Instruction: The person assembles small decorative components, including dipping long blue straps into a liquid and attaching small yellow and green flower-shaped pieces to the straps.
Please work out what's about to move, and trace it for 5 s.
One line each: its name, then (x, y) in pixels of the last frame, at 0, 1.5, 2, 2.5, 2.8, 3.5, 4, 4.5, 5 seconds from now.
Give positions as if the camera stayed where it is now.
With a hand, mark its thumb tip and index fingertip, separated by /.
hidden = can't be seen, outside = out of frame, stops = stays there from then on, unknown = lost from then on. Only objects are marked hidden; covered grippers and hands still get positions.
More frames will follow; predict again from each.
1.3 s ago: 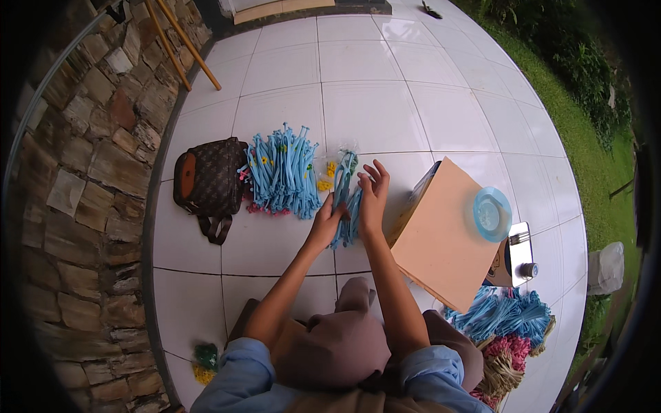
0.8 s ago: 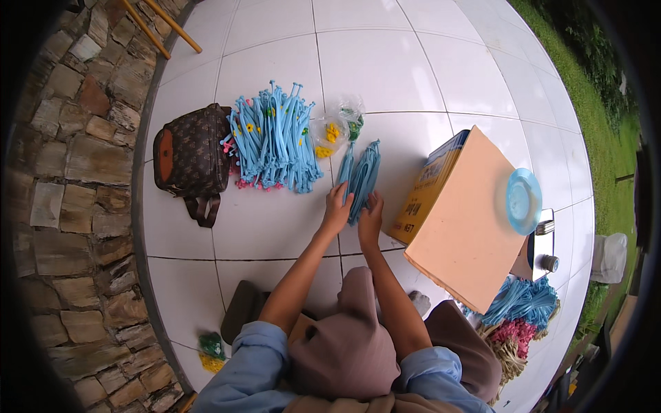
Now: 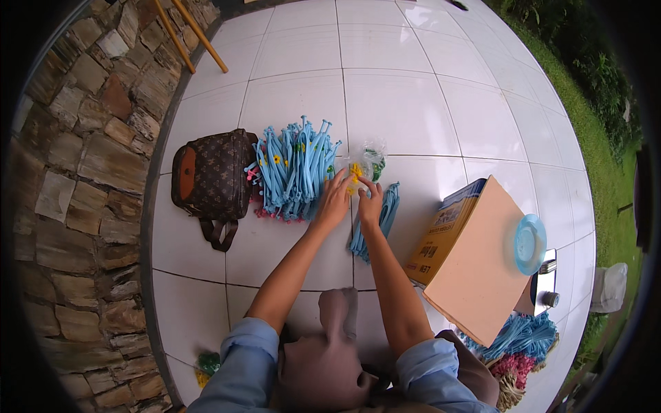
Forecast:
clear bag of yellow flowers: (353, 178) (389, 207) (488, 255) (470, 262) (469, 263) (486, 262) stops
small yellow flower piece: hidden hidden hidden hidden hidden (520, 287) (531, 305) (517, 298) (530, 296)
left hand: (348, 192)/(352, 177) (367, 203)/(370, 176) (495, 244)/(480, 216) (480, 249)/(462, 214) (468, 250)/(462, 227) (499, 272)/(500, 255) (506, 307)/(517, 294) (496, 313)/(502, 296) (494, 309)/(496, 298)
right hand: (361, 191)/(362, 179) (405, 220)/(408, 205) (517, 245)/(518, 231) (491, 261)/(501, 252) (480, 261)/(498, 254) (497, 283)/(521, 290) (499, 310)/(522, 311) (496, 302)/(512, 294) (493, 315)/(511, 308)

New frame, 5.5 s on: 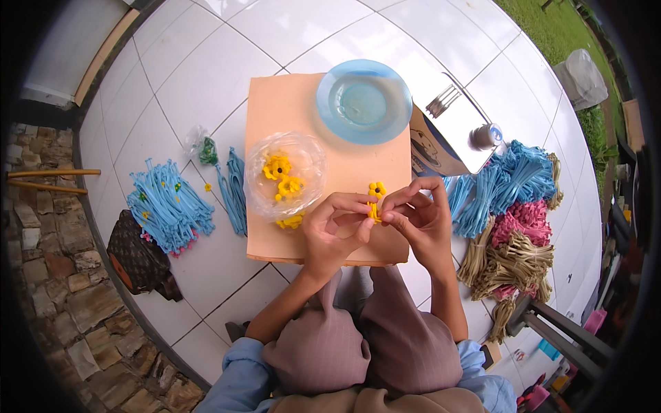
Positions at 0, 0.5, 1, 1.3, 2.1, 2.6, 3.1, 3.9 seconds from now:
small yellow flower piece: (374, 213) (370, 202) (374, 201) (379, 201) (376, 187) stops
small yellow flower piece: hidden hidden hidden hidden (375, 201) (384, 214) (387, 185) (385, 187)
left hand: (372, 221)/(366, 206) (363, 213)/(353, 200) (369, 210)/(361, 191) (370, 211)/(363, 198) (367, 202)/(362, 193) (374, 218)/(369, 208) (371, 208)/(365, 195) (374, 228)/(348, 207)
right hand: (385, 213)/(405, 193) (385, 191)/(416, 182) (390, 192)/(422, 190) (392, 191)/(418, 190) (398, 188)/(418, 183) (387, 208)/(406, 184) (387, 188)/(411, 174) (384, 236)/(407, 201)

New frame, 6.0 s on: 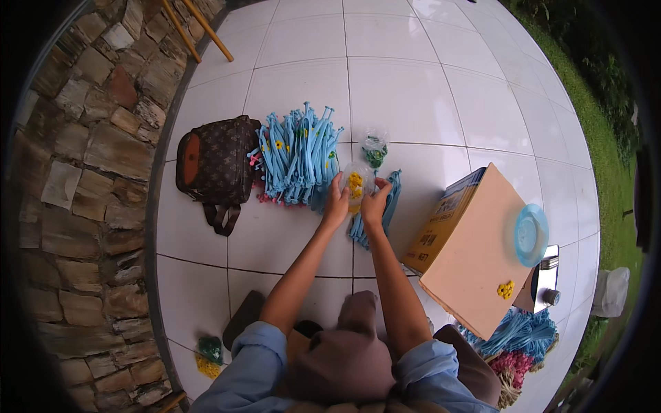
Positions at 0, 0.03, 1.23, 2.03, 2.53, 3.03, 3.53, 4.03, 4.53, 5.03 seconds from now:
clear bag of green flowers: (374, 151) (374, 151) (414, 125) (488, 254) (487, 249) (480, 238) (489, 233) stops
small green flower piece: hidden hidden hidden hidden hidden (505, 264) (514, 286) (498, 287) (497, 287) (507, 279)
left hand: (349, 186)/(340, 170) (349, 187)/(341, 171) (392, 115)/(385, 107) (474, 244)/(477, 227) (475, 241)/(478, 223) (472, 227)/(470, 207) (503, 293)/(505, 279) (491, 291)/(493, 274) (489, 283)/(490, 270) (487, 283)/(489, 272)
right hand: (367, 197)/(377, 179) (368, 196)/(378, 179) (443, 158)/(431, 114) (492, 267)/(517, 248) (484, 266)/(509, 248) (496, 270)/(530, 269) (497, 292)/(529, 302) (491, 295)/(519, 282) (499, 292)/(521, 277) (498, 288)/(521, 274)

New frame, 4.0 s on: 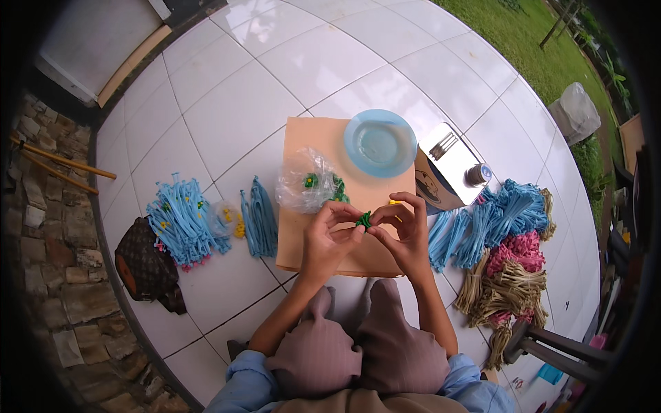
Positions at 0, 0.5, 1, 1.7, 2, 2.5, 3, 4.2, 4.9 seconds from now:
small green flower piece: (365, 220) (363, 221) (370, 205) stops
left hand: (364, 228)/(353, 211) (355, 222)/(346, 209) (356, 222)/(350, 211) (350, 224)/(340, 216) (356, 232)/(347, 220) (354, 233)/(347, 222) (355, 229)/(354, 216) (359, 231)/(338, 227) (360, 230)/(352, 230)
right hand: (369, 231)/(391, 197) (376, 221)/(394, 189) (375, 218)/(388, 188) (369, 215)/(375, 195) (371, 222)/(381, 200) (358, 242)/(376, 219) (382, 220)/(413, 210) (365, 242)/(390, 220) (383, 224)/(393, 210)

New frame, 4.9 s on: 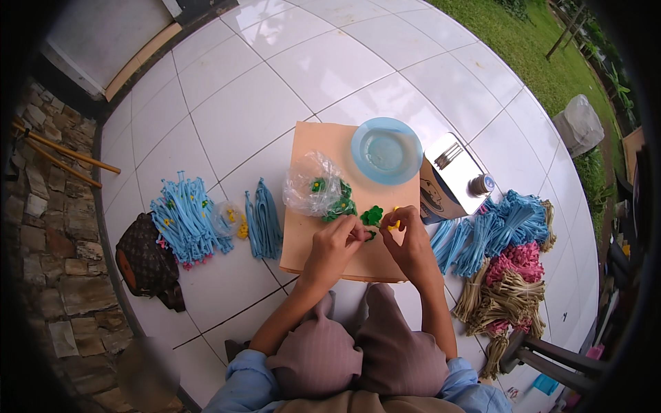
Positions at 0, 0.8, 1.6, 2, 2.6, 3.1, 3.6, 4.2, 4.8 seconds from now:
clear bag of green flowers: (318, 187) (313, 186) (238, 252) (240, 258) stops
small green flower piece: (376, 213) (376, 213) (376, 213) (376, 213) (376, 213) (364, 204) (351, 177) (361, 178) (339, 194)
left hand: (364, 236)/(356, 235) (307, 197)/(282, 176) (228, 257)/(225, 247) (202, 255)/(199, 246) (368, 219)/(367, 208) (364, 208)/(359, 201) (347, 180)/(346, 169) (352, 182)/(346, 168) (341, 195)/(339, 186)
right hand: (386, 231)/(397, 217) (316, 190)/(329, 158) (249, 256)/(241, 235) (208, 247)/(200, 230) (405, 190)/(398, 178) (384, 184)/(389, 159) (370, 184)/(375, 157) (371, 203)/(367, 180) (389, 205)/(389, 185)

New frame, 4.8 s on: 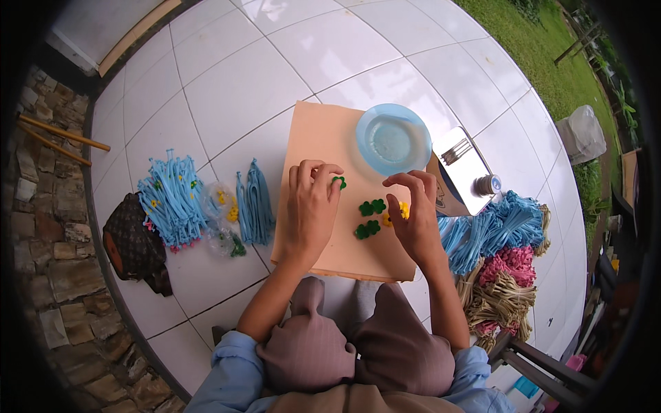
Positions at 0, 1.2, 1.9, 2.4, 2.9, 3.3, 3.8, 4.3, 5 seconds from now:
small green flower piece: (367, 209) (361, 181) (323, 168) stops
small green flower piece: (378, 205) (378, 205) (378, 205) (375, 201) (362, 186) (357, 182) (357, 177) (359, 182) (353, 176)
small green flower piece: (362, 231) (362, 231) (362, 231) (362, 231) (362, 231) (362, 231) (362, 231) (362, 231) (374, 198)
small green flower piece: (372, 227) (372, 227) (372, 227) (372, 227) (372, 227) (372, 227) (372, 227) (372, 227) (383, 198)
left hand: (340, 184)/(339, 174) (354, 182)/(344, 174) (318, 169)/(311, 168) (359, 192)/(352, 184) (355, 186)/(348, 181) (351, 180)/(344, 176) (350, 176)/(344, 174) (353, 180)/(348, 176) (380, 204)/(380, 195)
right hand: (392, 199)/(394, 179) (376, 206)/(370, 187) (393, 201)/(388, 183) (385, 207)/(384, 188) (377, 176)/(389, 153) (371, 179)/(385, 155) (363, 206)/(364, 180) (394, 215)/(397, 194) (390, 199)/(409, 176)

